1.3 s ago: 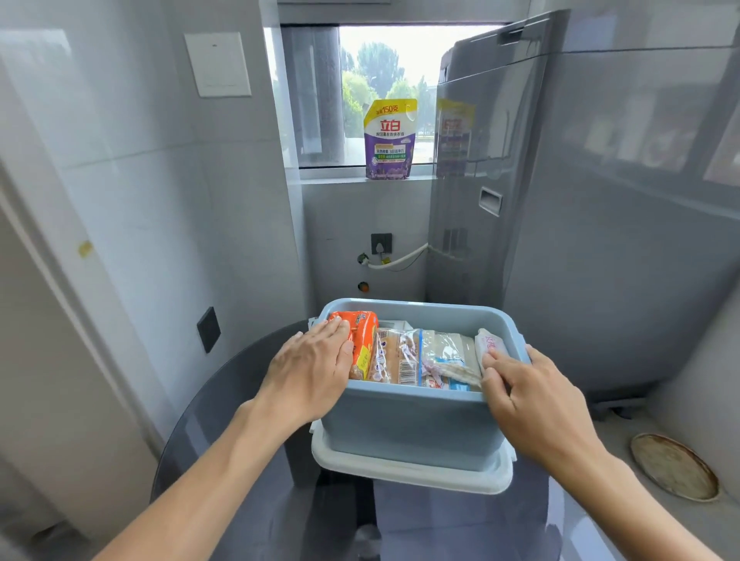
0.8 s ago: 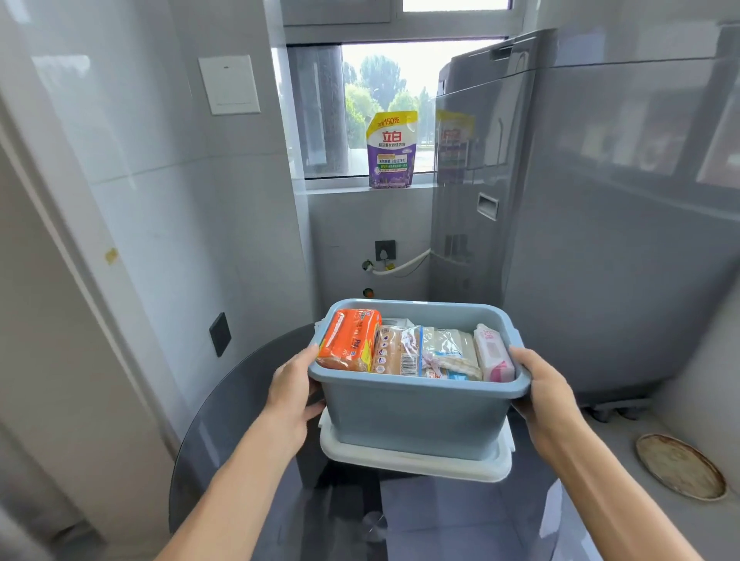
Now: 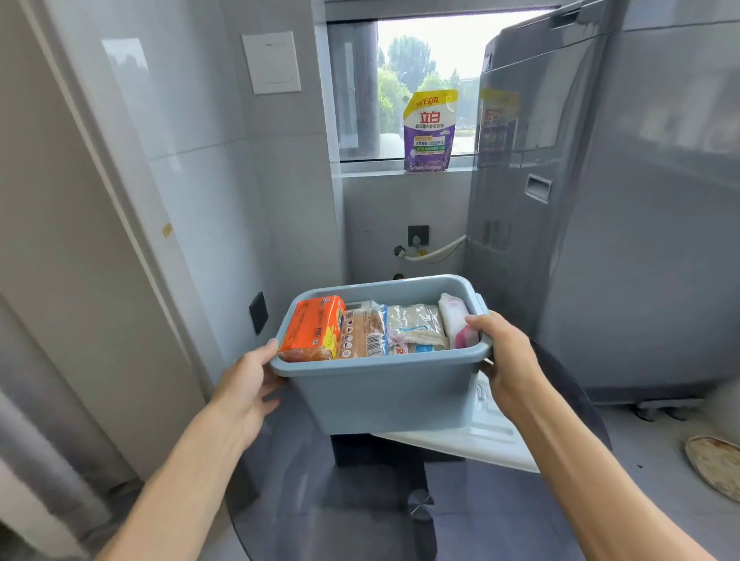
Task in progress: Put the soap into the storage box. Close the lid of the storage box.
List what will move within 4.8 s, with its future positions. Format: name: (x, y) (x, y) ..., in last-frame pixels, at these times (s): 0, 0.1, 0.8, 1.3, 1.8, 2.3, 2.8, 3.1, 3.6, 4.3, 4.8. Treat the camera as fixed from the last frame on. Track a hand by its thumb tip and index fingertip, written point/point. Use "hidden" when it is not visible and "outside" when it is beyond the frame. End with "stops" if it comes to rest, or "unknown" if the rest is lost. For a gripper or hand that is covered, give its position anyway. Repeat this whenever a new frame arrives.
light blue plastic storage box: (384, 365) (391, 366) (353, 365) (384, 370) (411, 391) stops
white box lid with gray handle: (462, 437) (462, 437) (470, 402) (598, 291) (402, 330) (396, 321) (405, 318) stops
left hand: (279, 340)/(291, 343) (299, 309)/(286, 297) (458, 340)/(434, 341) (480, 360)/(465, 356) (281, 298)/(275, 294) (306, 314)/(317, 324) (317, 317)/(314, 303) (319, 321)/(313, 327) (316, 325)/(306, 322) (396, 315)/(403, 299) (457, 322)/(464, 311)
right hand: (466, 323)/(466, 333) (494, 308)/(472, 322) (537, 403)/(549, 402) (686, 312)/outside (488, 304)/(484, 289) (474, 304)/(474, 293) (475, 306)/(492, 323) (481, 302)/(505, 326) (397, 300)/(397, 288) (423, 303)/(404, 296) (487, 312)/(484, 283)

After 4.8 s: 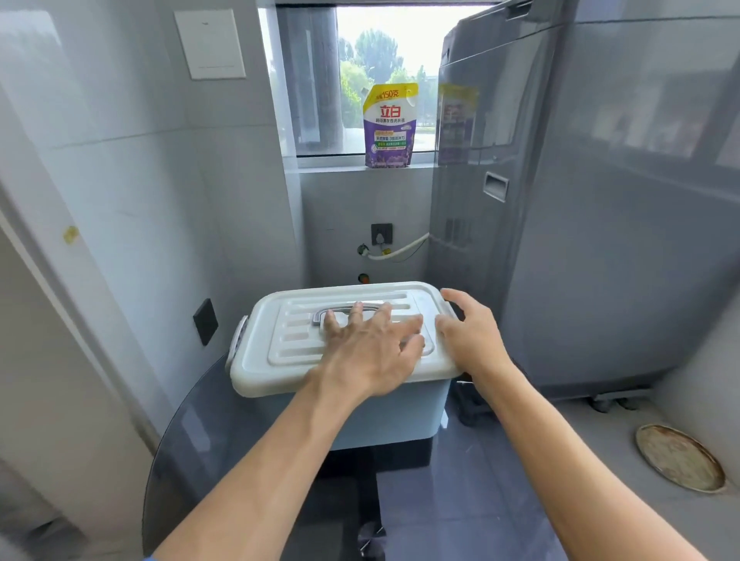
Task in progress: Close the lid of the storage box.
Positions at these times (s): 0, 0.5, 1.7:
light blue plastic storage box: (376, 411) (376, 411) (359, 399)
left hand: (410, 333)/(418, 319) (413, 336)/(418, 319) (262, 361)/(256, 348)
right hand: (442, 320)/(440, 288) (435, 315)/(467, 334) (447, 336)/(447, 335)

